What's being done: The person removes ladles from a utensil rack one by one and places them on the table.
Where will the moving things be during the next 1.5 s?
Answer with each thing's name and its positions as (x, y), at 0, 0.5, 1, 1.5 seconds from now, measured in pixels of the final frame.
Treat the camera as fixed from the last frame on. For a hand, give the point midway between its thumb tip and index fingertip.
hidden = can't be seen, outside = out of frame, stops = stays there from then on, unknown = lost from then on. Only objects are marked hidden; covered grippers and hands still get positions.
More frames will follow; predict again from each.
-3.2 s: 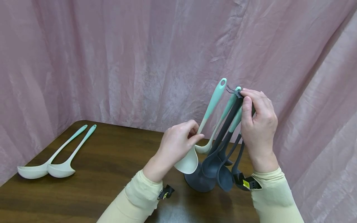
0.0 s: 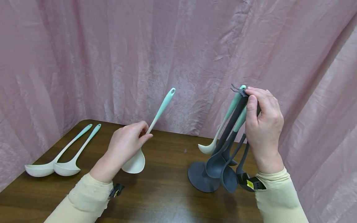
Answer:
white ladle with mint handle: (149, 131) (144, 131) (137, 131) hidden
left hand: (148, 136) (143, 135) (136, 134) unknown

